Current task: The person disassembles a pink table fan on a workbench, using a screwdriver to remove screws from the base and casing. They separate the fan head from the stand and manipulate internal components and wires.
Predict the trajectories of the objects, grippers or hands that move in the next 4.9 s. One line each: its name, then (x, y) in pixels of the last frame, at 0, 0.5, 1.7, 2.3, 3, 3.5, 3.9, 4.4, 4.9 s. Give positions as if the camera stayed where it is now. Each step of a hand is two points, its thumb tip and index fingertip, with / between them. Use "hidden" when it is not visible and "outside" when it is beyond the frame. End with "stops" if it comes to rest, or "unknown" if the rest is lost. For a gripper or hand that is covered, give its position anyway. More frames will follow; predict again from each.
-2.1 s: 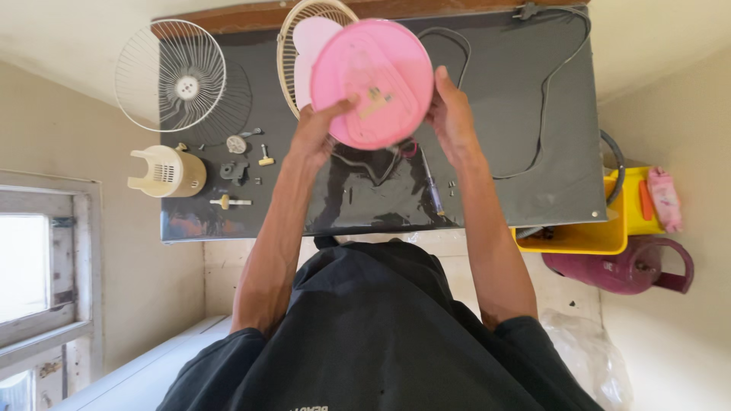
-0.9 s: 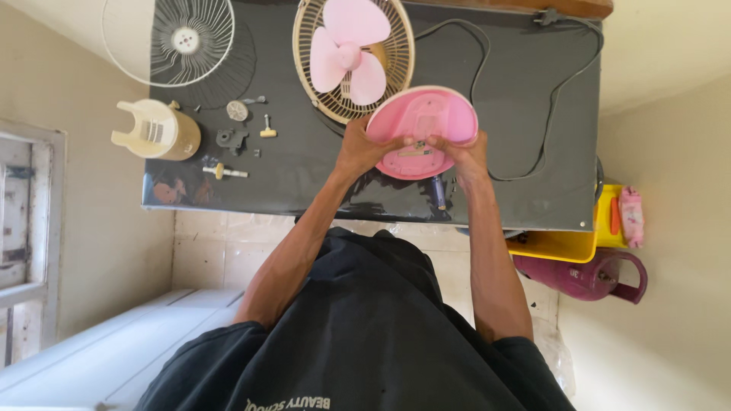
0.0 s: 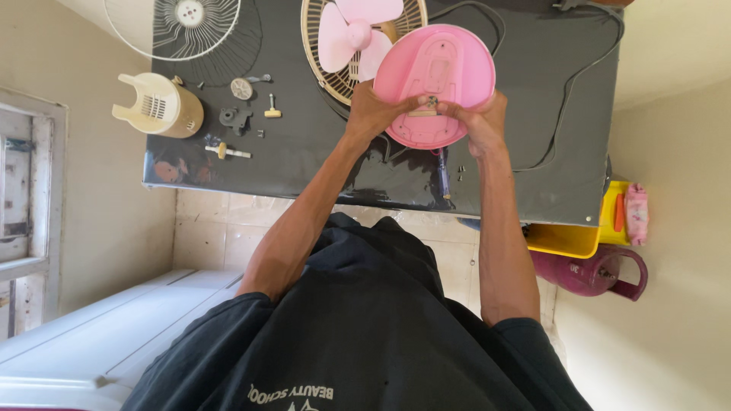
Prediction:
pink round fan base: (434, 87) (445, 91) (434, 118) (433, 120) (423, 88) (425, 85) (432, 92) (430, 93) (430, 100)
small metal screw: (459, 178) (459, 178) hidden hidden hidden hidden (494, 158) (447, 67) (447, 65)
left hand: (423, 100)/(413, 86) (434, 111)/(422, 100) (411, 133)/(408, 111) (411, 135)/(409, 114) (399, 103)/(399, 97) (401, 98)/(399, 95) (408, 106)/(406, 97) (410, 109)/(407, 96) (412, 124)/(414, 86)
right hand: (440, 111)/(450, 88) (449, 110)/(456, 90) (462, 168)/(469, 165) (464, 166)/(469, 166) (474, 163)/(478, 165) (472, 165)/(477, 168) (495, 157)/(504, 156) (451, 69)/(451, 59) (450, 66)/(451, 60)

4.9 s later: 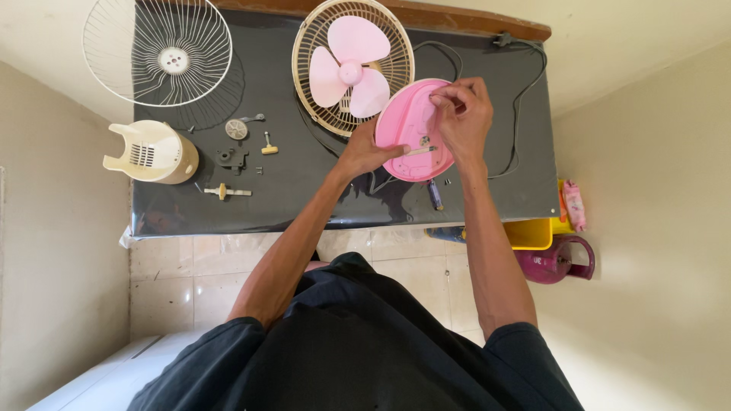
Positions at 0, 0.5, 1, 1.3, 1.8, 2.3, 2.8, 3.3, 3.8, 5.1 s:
right hand: (436, 98)/(438, 93) (437, 98)/(440, 95) (432, 91)/(437, 90) (434, 98)/(437, 94) (434, 98)/(441, 97) (433, 94)/(442, 95) (437, 99)/(442, 96) (435, 94)/(443, 95) (438, 99)/(445, 95) (461, 188)/(461, 178)

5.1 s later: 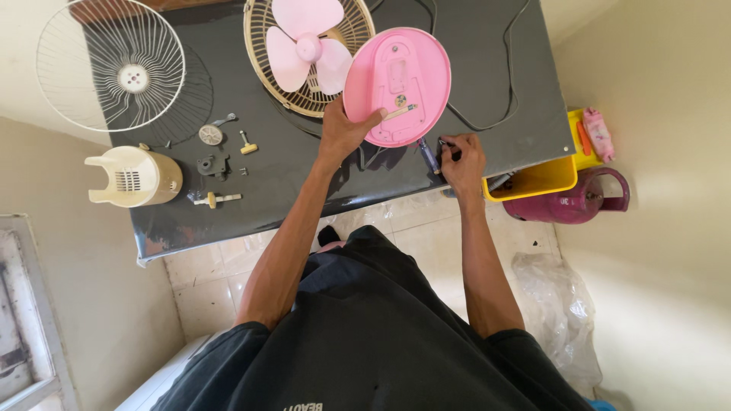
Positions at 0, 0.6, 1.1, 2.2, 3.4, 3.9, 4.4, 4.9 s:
pink round fan base: (396, 88) (395, 80) (398, 57) (411, 66) stops
small metal screw: (395, 48) (393, 40) (391, 14) (405, 24) stops
small metal screw: hidden hidden (454, 118) (444, 97) (445, 100) (444, 100) (441, 93) (442, 93)
left hand: (384, 113)/(372, 96) (378, 100)/(375, 98) (397, 97)/(385, 88) (411, 102)/(396, 85) stops
right hand: (446, 145)/(444, 134) (450, 131)/(452, 128) (457, 109)/(458, 102) (440, 99)/(446, 95) (441, 102)/(450, 98) (441, 101)/(450, 98) (439, 96)/(446, 91) (440, 98)/(444, 86)

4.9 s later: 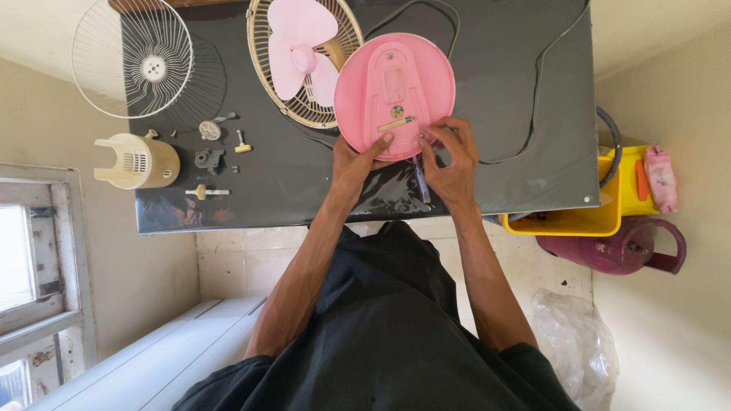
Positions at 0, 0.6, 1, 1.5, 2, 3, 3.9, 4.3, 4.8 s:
pink round fan base: (394, 97) (396, 98) (395, 98) (397, 101) (394, 100) (383, 90) (380, 84) (382, 76) (384, 79)
small metal screw: (391, 55) (393, 57) (393, 56) (397, 59) (392, 58) (378, 48) (344, 64) (346, 54) (350, 55)
small metal screw: (420, 136) (417, 139) (421, 140) (419, 140) (420, 144) (412, 129) (425, 88) stops
small metal screw: (422, 171) (422, 171) (422, 171) (422, 171) (422, 171) (422, 171) (402, 144) (391, 128) (389, 132)
left hand: (388, 137)/(381, 119) (389, 138)/(378, 119) (388, 137)/(379, 120) (387, 139)/(375, 118) (385, 139)/(376, 119) (363, 120)/(372, 115) (368, 130)/(383, 122) (371, 124)/(385, 113) (373, 124)/(384, 112)
right hand: (421, 139)/(425, 128) (417, 138)/(429, 134) (422, 145)/(426, 138) (419, 141)/(426, 141) (419, 148)/(424, 142) (437, 172)/(440, 163) (444, 164)/(448, 156) (403, 130)/(402, 123) (404, 134)/(393, 128)

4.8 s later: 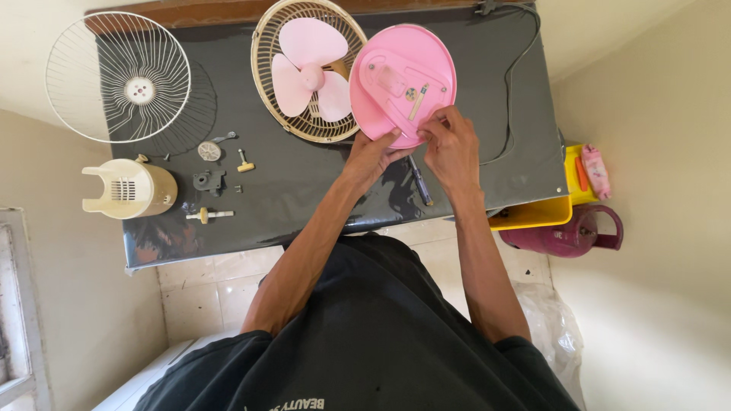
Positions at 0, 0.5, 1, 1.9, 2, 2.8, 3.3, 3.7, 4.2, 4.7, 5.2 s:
pink round fan base: (403, 87) (405, 89) (406, 90) (410, 92) (412, 94) (412, 93) (412, 97) (411, 103) (403, 119) (404, 136) (406, 137)
blue-handled screwdriver: (419, 182) (419, 182) (419, 182) (419, 182) (419, 182) (419, 182) (419, 182) (427, 181) (434, 192) (415, 198) (413, 195)
small metal screw: (371, 66) (376, 66) (380, 66) (383, 68) (386, 69) (388, 67) (388, 70) (390, 74) (382, 98) (387, 124) (391, 125)
small metal screw: (443, 89) (444, 94) (446, 98) (447, 101) (448, 104) (449, 103) (448, 108) (445, 121) (437, 134) (434, 146) (435, 148)
small metal screw: (419, 134) (417, 135) (417, 136) (418, 140) (419, 142) (417, 140) (412, 137) (409, 148) (402, 159) stops
left hand: (395, 129)/(402, 118) (401, 128)/(403, 120) (401, 128)/(403, 121) (402, 131)/(405, 124) (404, 131)/(407, 124) (402, 131)/(404, 124) (402, 134)/(401, 124) (397, 137)/(398, 132) (393, 151)/(391, 146) (389, 161)/(389, 155) (392, 160)/(391, 155)
right hand: (429, 135)/(420, 130) (424, 137)/(418, 134) (420, 140)/(417, 134) (420, 144)/(422, 136) (418, 144)/(422, 137) (418, 143)/(424, 139) (418, 139)/(428, 137) (430, 185)/(443, 174) (435, 198)/(442, 194) (417, 203)/(420, 189) (413, 199)/(416, 185)

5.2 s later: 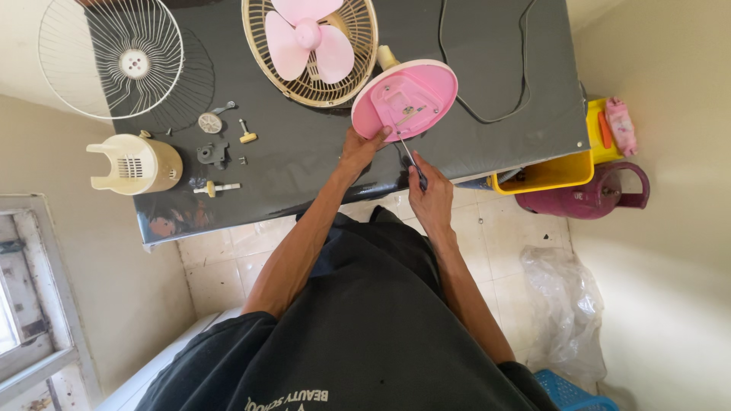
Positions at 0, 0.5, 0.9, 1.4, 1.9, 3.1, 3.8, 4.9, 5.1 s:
pink round fan base: (404, 100) (404, 98) (409, 87) (409, 91) (404, 73) (409, 67) (403, 65) (391, 68) (381, 63)
blue-handled screwdriver: (413, 163) (412, 158) (411, 149) (409, 146) (409, 138) (406, 131) (409, 131) (416, 130) (418, 124)
small metal screw: (387, 88) (387, 84) (393, 65) (395, 68) (387, 39) (392, 33) (381, 33) (354, 51) (338, 55)
small metal screw: (435, 111) (436, 110) (439, 104) (440, 107) (437, 97) (442, 91) (440, 85) (434, 70) (426, 56)
small metal screw: (399, 130) (399, 129) (401, 128) (400, 130) (396, 122) (401, 116) (400, 115) (405, 113) (407, 106)
left hand: (390, 127)/(389, 121) (389, 126)/(390, 120) (391, 120)/(392, 120) (391, 120)/(393, 123) (387, 106)/(391, 109) (390, 102)/(395, 101) (379, 85)/(381, 85) (372, 96)/(377, 94) (367, 95)/(373, 88)
right hand: (412, 168)/(415, 152) (411, 164)/(415, 152) (411, 158)/(414, 157) (409, 156)/(416, 161) (413, 152)/(416, 149) (408, 147)/(423, 135) (412, 146)/(423, 139) (414, 144)/(431, 140) (423, 140)/(429, 136)

